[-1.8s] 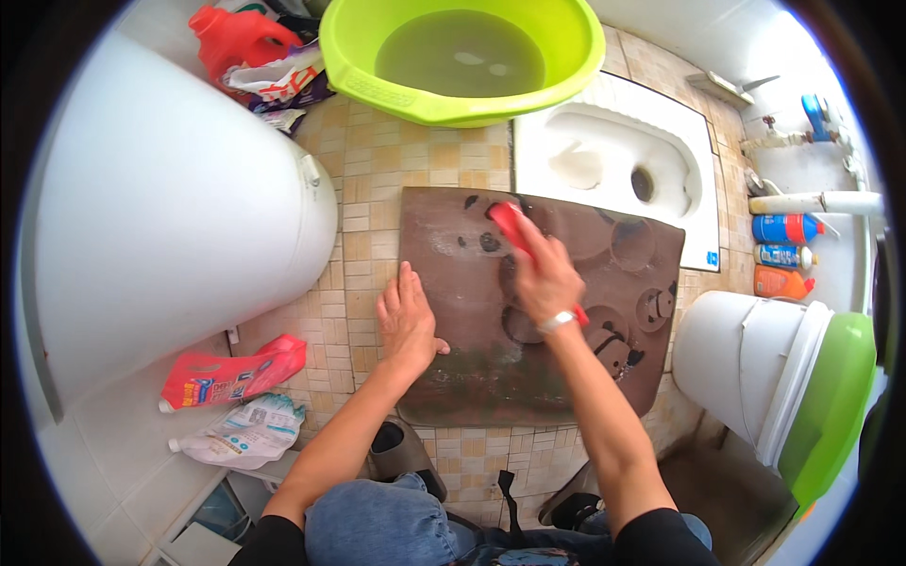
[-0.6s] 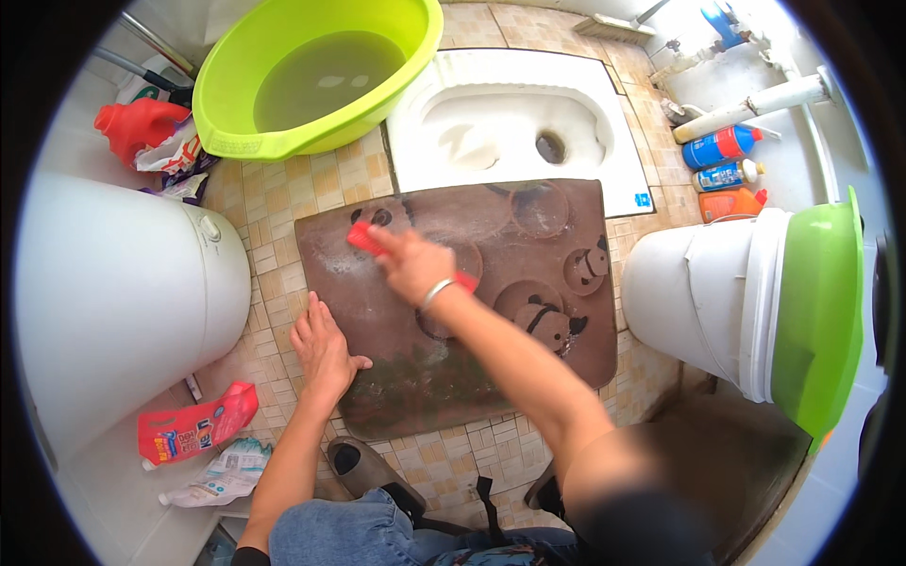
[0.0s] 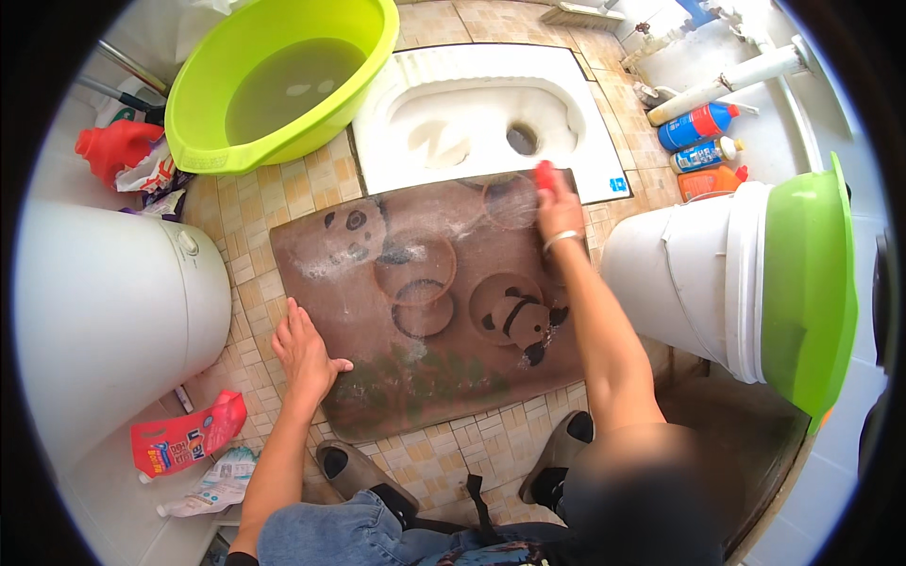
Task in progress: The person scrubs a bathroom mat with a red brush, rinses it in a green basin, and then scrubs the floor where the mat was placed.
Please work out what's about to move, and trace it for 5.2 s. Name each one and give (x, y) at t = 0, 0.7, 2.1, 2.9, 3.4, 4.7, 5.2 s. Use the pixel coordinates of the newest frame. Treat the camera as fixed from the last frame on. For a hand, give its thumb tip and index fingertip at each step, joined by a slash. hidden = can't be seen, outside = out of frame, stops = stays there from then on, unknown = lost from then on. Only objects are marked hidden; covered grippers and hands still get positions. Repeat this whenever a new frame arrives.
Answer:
red scrubbing brush: (552, 201) (571, 206) (367, 341) (357, 338) (358, 315) (431, 409) (438, 408)
left hand: (345, 368)/(298, 309) (351, 366)/(303, 309) (336, 355)/(307, 312) (338, 341)/(309, 309) (338, 340)/(323, 320) (322, 337)/(304, 313) (325, 346)/(305, 317)
right hand: (540, 189)/(549, 170) (553, 202)/(561, 181) (368, 346)/(336, 324) (348, 347)/(338, 317) (345, 322)/(330, 296) (432, 422)/(396, 403) (431, 421)/(396, 401)

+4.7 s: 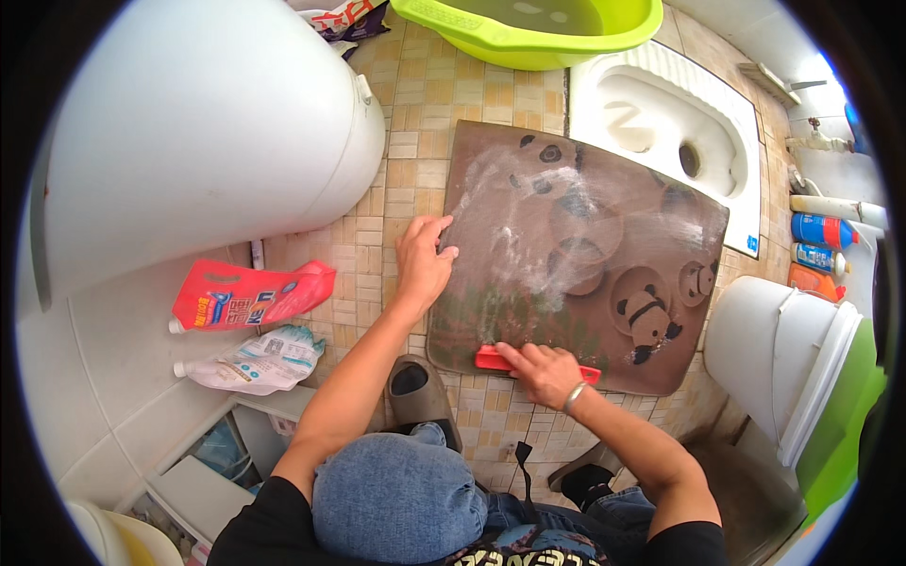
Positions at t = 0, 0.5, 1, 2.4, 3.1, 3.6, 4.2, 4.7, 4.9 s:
red scrubbing brush: (529, 364) (535, 366) (476, 360) (593, 258) (586, 339) (635, 251) (488, 216) (549, 161) (632, 205)
left hand: (454, 248)/(448, 217) (451, 258)/(444, 221) (444, 254)/(428, 240) (449, 266)/(433, 255) (436, 264)/(420, 254) (444, 269)/(426, 258) (441, 266)/(423, 260) (441, 264)/(429, 262) (462, 241)/(444, 234)
right hand: (522, 376)/(500, 344) (520, 375)/(499, 343) (467, 368)/(445, 334) (574, 257)/(566, 233) (563, 350)/(558, 328) (616, 241)/(621, 221) (453, 209)/(450, 183) (540, 153)/(562, 142) (623, 188)/(648, 179)

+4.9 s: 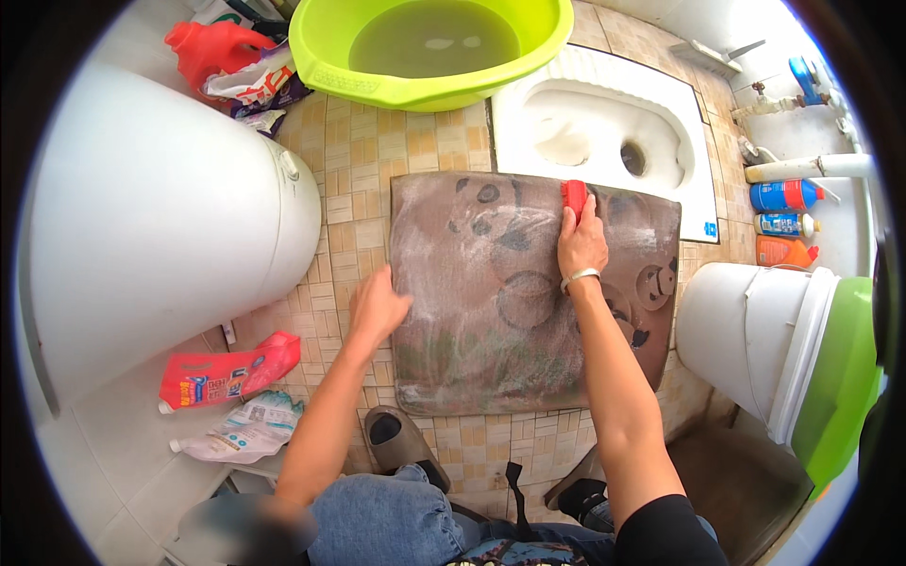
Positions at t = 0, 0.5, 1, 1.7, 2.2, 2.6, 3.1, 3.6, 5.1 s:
red scrubbing brush: (578, 221) (576, 268) (486, 311) (472, 330) (624, 232) (620, 289) (564, 356) (674, 283) (578, 297)
brown panda bath mat: (531, 291) (543, 307) (540, 307) (540, 309) (550, 307) (553, 302) (545, 318) stops
left hand: (413, 290)/(395, 285) (478, 335)/(477, 343) (486, 352)/(479, 368) (484, 362)/(479, 375) (491, 360)/(488, 361) (497, 368)/(500, 328) (461, 399)/(460, 373) (469, 401)/(461, 373) (468, 395)/(460, 370)
right hand: (566, 206)/(591, 191) (563, 263)/(586, 232) (475, 314)/(479, 277) (457, 325)/(445, 292) (612, 219)/(627, 198) (613, 286)/(633, 262) (553, 355)/(553, 321) (666, 271)/(683, 254) (579, 292)/(596, 269)

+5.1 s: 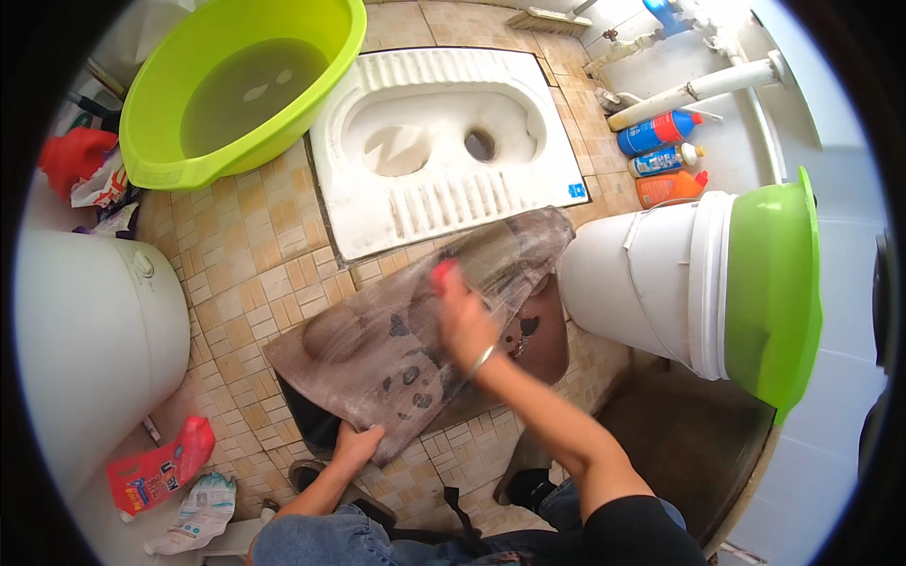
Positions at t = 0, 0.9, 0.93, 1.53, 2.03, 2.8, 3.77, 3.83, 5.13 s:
red scrubbing brush: (457, 300) (439, 284) (432, 284) (330, 345) (507, 288) (520, 309) (490, 389) (517, 379) (540, 308)
brown panda bath mat: (433, 325) (442, 325) (440, 328) (441, 329) (438, 324) (425, 308) (416, 304) (416, 306) (379, 306)
left hand: (381, 424)/(368, 402) (390, 421)/(380, 400) (389, 419)/(378, 396) (393, 412)/(387, 394) (386, 411)/(383, 396) (291, 318)/(290, 286) (298, 363)/(288, 360) (298, 364)/(288, 359) (255, 343)/(247, 349)
right hand: (457, 295)/(469, 267) (398, 342)/(382, 313) (390, 339)/(375, 310) (311, 349)/(295, 323) (479, 301)/(478, 273) (512, 303)/(535, 276) (462, 386)/(480, 353) (503, 371)/(522, 342) (527, 317)/(548, 294)

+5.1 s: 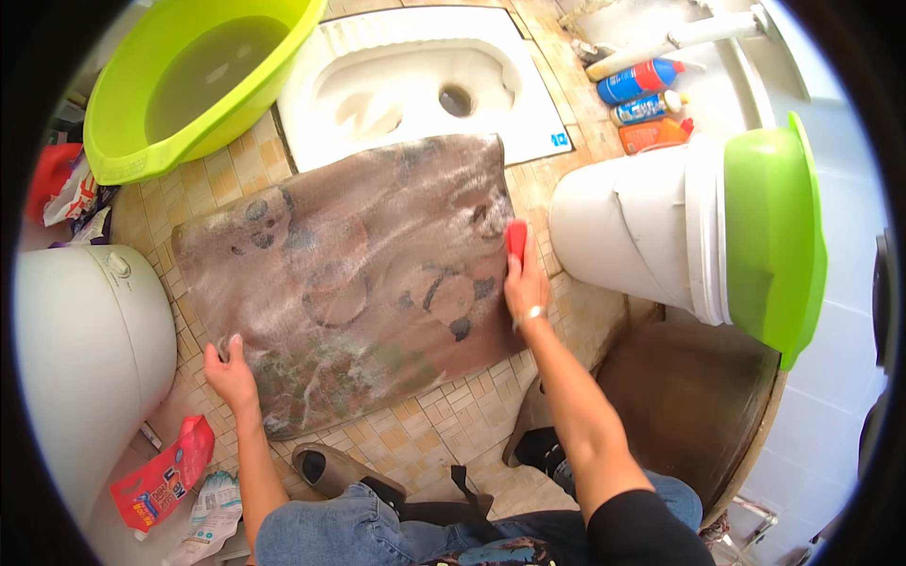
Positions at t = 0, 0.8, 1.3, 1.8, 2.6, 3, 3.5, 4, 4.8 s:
red scrubbing brush: (520, 260) (497, 204) (394, 311) (463, 361) (391, 384) (529, 338) (483, 379) (521, 311) (434, 281)
right hand: (507, 271)/(526, 246) (474, 212)/(499, 189) (400, 318)/(401, 274) (453, 373)/(430, 362) (385, 393)/(359, 395) (511, 340)/(528, 316) (490, 349)/(515, 333) (508, 294)/(534, 285) (419, 289)/(414, 253)

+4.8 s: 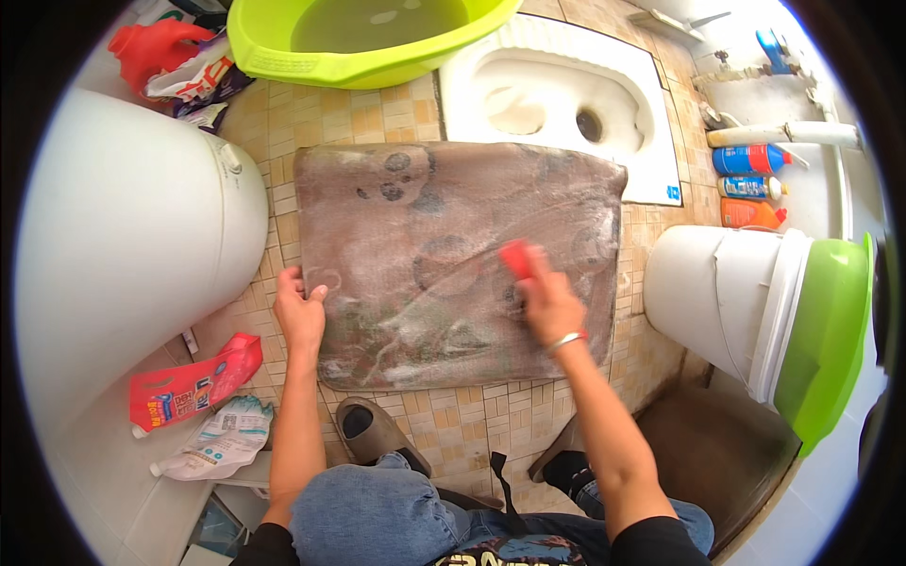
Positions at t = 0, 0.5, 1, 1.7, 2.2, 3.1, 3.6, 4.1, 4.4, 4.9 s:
red scrubbing brush: (538, 286) (459, 242) (452, 303) (656, 265) (521, 323) (604, 226) (567, 295) (523, 367) (528, 393) (566, 373)
brown panda bath mat: (459, 262) (459, 264) (457, 264) (580, 263) (573, 260) stops
left hand: (323, 285)/(308, 274) (322, 291)/(308, 285) (313, 295)/(310, 286) (629, 308)/(615, 253) (470, 381)/(485, 356) (479, 376)/(497, 359) (471, 377)/(492, 360) (475, 374)/(488, 362) (484, 377)/(486, 370) (501, 383)/(507, 373)
right hand: (522, 288)/(528, 254) (447, 245)/(448, 208) (440, 306)/(448, 262) (664, 250)/(649, 257) (512, 311)/(517, 276) (566, 242)/(578, 212) (558, 303)/(572, 272) (522, 359)/(533, 327) (525, 389)/(534, 357) (560, 368)/(572, 338)

